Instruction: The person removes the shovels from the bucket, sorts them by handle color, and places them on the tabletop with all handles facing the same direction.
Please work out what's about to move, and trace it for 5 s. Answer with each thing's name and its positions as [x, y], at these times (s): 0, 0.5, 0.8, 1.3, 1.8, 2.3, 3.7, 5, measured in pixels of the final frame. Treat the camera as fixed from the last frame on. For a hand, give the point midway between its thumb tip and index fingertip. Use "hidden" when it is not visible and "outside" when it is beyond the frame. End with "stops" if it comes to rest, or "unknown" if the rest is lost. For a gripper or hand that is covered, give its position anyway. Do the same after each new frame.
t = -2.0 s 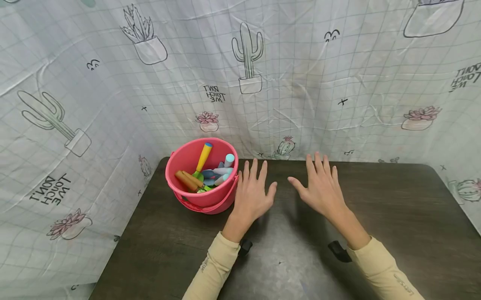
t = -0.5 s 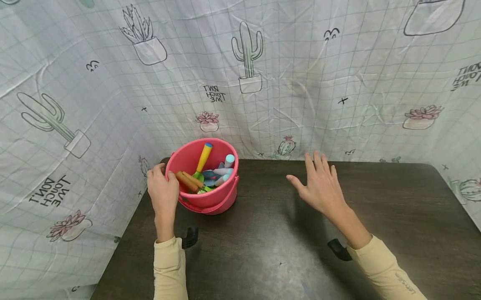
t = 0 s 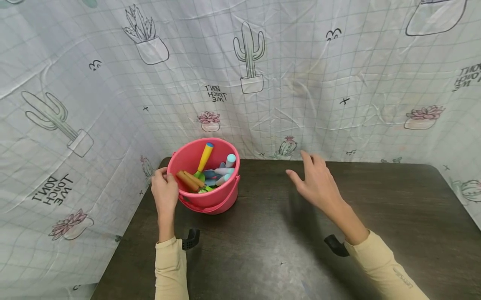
light green shovel with wooden handle: [199, 182] [199, 182] [199, 182] [199, 182] [199, 182] [199, 182] [195, 186] [189, 174]
right hand: [302, 161] [272, 151] [249, 149] [208, 155] [191, 161] [192, 167] [191, 179] [187, 155]

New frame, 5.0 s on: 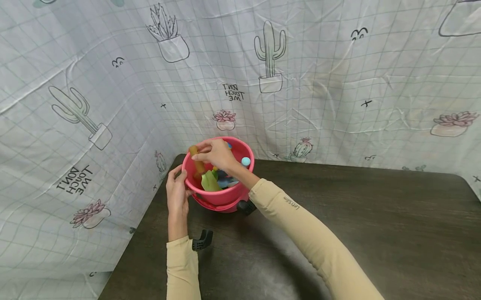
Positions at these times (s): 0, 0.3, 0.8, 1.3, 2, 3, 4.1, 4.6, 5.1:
light green shovel with wooden handle: [204, 172] [207, 167] [213, 161] [220, 155] [244, 140] [286, 138] [302, 157] [303, 165] [302, 174]
right hand: [203, 153] [211, 143] [228, 136] [247, 133] [277, 130] [296, 144] [312, 165] [313, 174] [311, 181]

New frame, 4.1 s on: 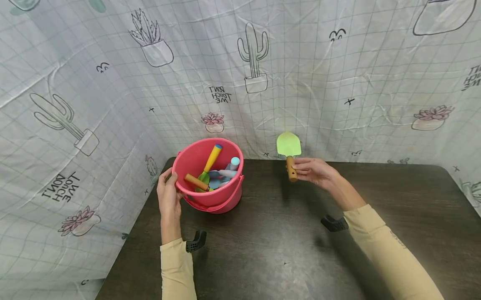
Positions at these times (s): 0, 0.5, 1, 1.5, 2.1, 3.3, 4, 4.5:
light green shovel with wooden handle: [289, 156] [292, 165] [291, 171] [293, 172] [296, 169] [296, 172] [289, 168] [289, 168]
right hand: [300, 163] [301, 172] [300, 179] [300, 182] [300, 183] [301, 183] [297, 162] [290, 154]

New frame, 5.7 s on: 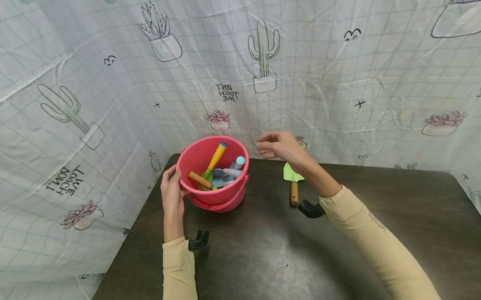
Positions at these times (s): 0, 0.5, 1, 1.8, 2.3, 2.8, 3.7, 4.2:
right hand: [264, 143] [252, 140] [242, 139] [228, 144] [215, 150] [211, 151] stops

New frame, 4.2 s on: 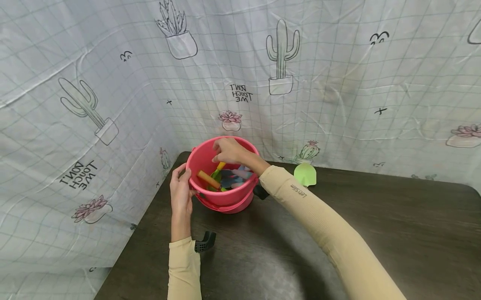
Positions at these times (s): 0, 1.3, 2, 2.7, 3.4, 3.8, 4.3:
green shovel with yellow handle: [218, 170] [220, 171] [223, 174] [223, 173] [226, 165] [226, 162] [228, 151]
right hand: [221, 155] [238, 158] [243, 164] [246, 160] [249, 159] [249, 155] [255, 148]

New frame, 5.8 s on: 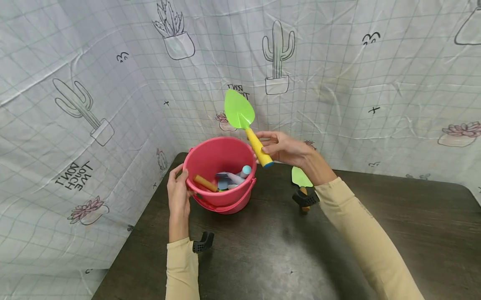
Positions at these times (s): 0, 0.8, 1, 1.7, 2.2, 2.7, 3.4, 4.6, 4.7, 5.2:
green shovel with yellow handle: [247, 127] [265, 129] [268, 132] [281, 143] [296, 147] [310, 152] [323, 161] [331, 172] [332, 173] [333, 178]
right hand: [262, 143] [273, 144] [276, 146] [292, 157] [306, 162] [319, 167] [332, 174] [340, 183] [340, 184] [342, 188]

